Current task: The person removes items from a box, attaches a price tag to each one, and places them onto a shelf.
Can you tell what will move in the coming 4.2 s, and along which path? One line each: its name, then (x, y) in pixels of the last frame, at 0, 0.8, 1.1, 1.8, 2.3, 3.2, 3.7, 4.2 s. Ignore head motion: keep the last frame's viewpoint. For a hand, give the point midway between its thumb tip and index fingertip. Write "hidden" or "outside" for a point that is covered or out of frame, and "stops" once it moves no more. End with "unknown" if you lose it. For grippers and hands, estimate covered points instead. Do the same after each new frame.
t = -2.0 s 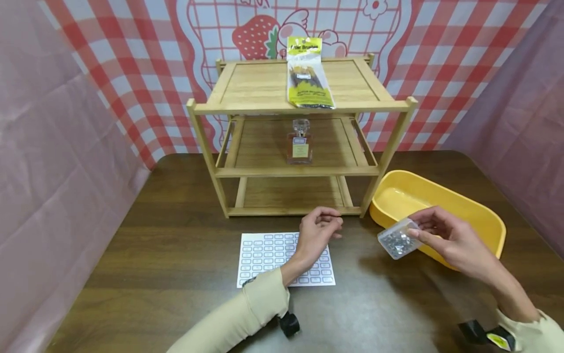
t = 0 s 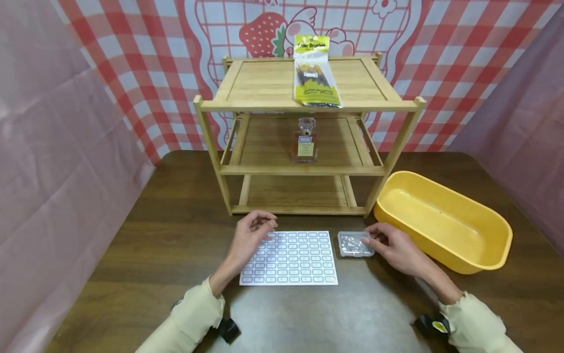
left hand: (281, 221) (273, 220) (266, 221) (259, 226) (257, 231) stops
right hand: (368, 236) (366, 232) (361, 230) (336, 228) (328, 233) stops

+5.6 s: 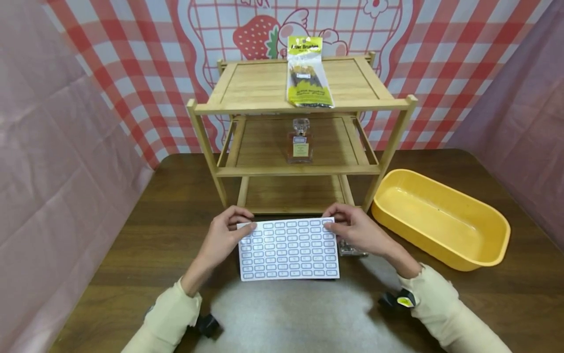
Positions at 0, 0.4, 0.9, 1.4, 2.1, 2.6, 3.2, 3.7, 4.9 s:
left hand: (260, 221) (266, 222) (267, 222) (270, 221) (276, 221) (278, 221) stops
right hand: (329, 224) (333, 222) (335, 223) (315, 226) (293, 226) stops

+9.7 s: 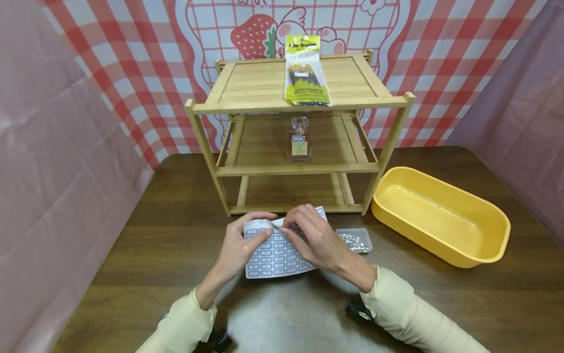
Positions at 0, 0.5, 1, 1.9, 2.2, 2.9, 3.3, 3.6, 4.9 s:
single blue-bordered price label: (276, 226) (280, 223) (284, 223) (293, 223) (294, 222) (296, 223) (298, 224) (297, 226) (315, 227)
left hand: (279, 224) (274, 224) (268, 228) (267, 231) (267, 233) (267, 234) (275, 230) (293, 226) (314, 225)
right hand: (287, 229) (290, 225) (297, 224) (306, 222) (306, 222) (308, 223) (310, 223) (310, 225) (327, 227)

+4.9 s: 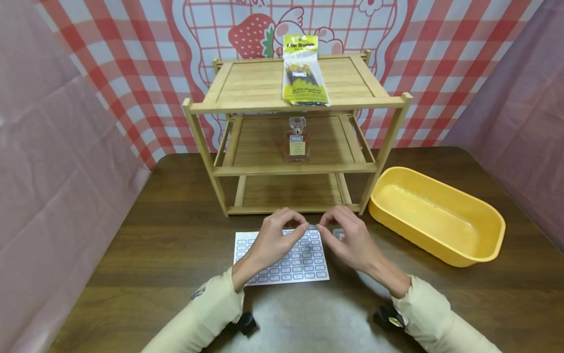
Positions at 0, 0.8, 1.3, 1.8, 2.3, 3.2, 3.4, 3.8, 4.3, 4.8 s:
single blue-bordered price label: (313, 227) (327, 230) (333, 231) (341, 233) (343, 235) (348, 238) stops
left hand: (312, 225) (326, 228) (333, 229) (340, 231) (342, 233) (347, 237) stops
right hand: (325, 227) (339, 228) (346, 229) (353, 231) (355, 234) (358, 238) stops

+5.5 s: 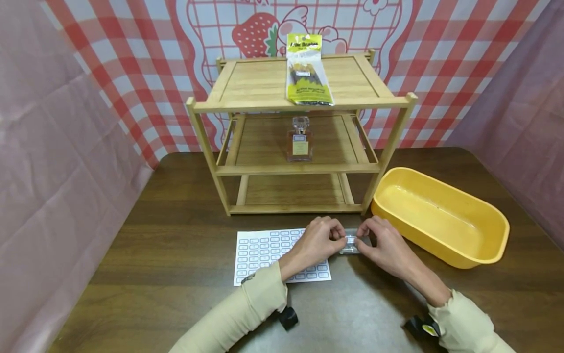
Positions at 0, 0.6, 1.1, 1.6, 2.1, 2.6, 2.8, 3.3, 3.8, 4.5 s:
small clear plastic box of metal pins: (352, 242) (352, 242) (352, 242) (353, 241) (353, 240) (353, 241) (353, 241) (353, 241) (352, 237) (334, 226)
single blue-bordered price label: (351, 239) (351, 239) (351, 239) (350, 239) (351, 239) (350, 240) (350, 240) (351, 239) (348, 235) (330, 225)
left hand: (349, 238) (349, 238) (348, 236) (348, 237) (348, 237) (348, 238) (348, 238) (348, 238) (346, 234) (320, 221)
right hand: (362, 239) (363, 239) (365, 236) (362, 239) (362, 239) (361, 240) (361, 240) (361, 241) (362, 237) (342, 226)

